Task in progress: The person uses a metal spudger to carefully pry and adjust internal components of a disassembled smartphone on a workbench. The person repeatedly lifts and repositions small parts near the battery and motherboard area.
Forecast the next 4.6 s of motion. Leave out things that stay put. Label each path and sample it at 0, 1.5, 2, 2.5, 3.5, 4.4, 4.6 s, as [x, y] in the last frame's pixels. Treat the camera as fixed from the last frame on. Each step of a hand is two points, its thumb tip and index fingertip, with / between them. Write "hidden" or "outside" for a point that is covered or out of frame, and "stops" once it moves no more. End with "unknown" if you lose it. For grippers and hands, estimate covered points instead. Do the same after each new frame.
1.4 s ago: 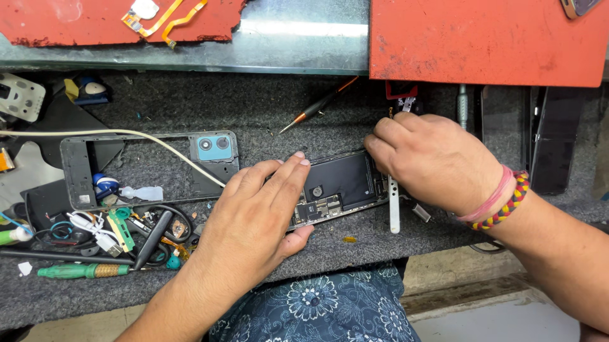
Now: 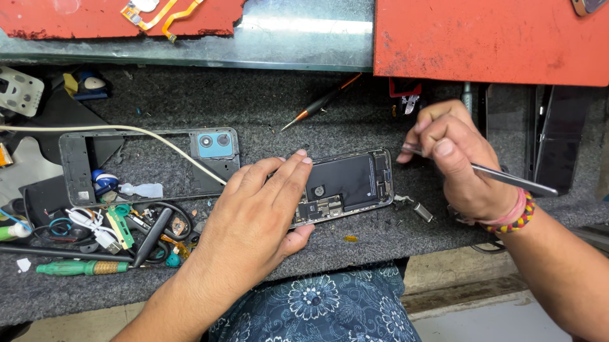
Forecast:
silver metal tweezers: [481, 170] [451, 160] [443, 164] [442, 165] [436, 168] stops
right hand: [430, 145]/[423, 153] [401, 160]/[417, 157] [404, 161]/[426, 163] [400, 161]/[424, 165] [393, 161]/[415, 166] [390, 162]/[408, 167] [391, 162]/[410, 165]

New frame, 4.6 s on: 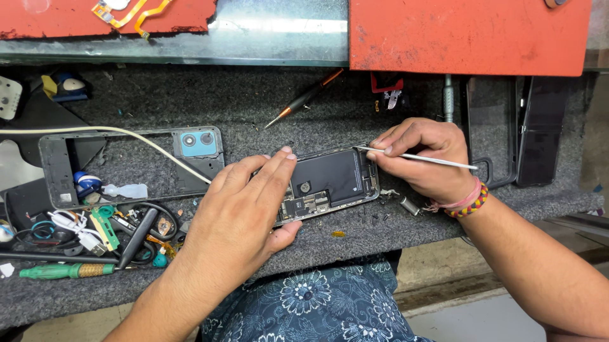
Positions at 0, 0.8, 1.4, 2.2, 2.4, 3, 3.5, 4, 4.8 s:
silver metal tweezers: [417, 158] [421, 154] [414, 159] [389, 173] [382, 177] [387, 178] [404, 182] [395, 182] [384, 184]
right hand: [376, 157]/[394, 159] [377, 155]/[395, 157] [373, 158]/[388, 159] [362, 157]/[359, 143] [363, 153]/[360, 145] [363, 154]/[363, 141] [376, 154]/[380, 145] [367, 158]/[366, 140] [360, 156]/[363, 144]

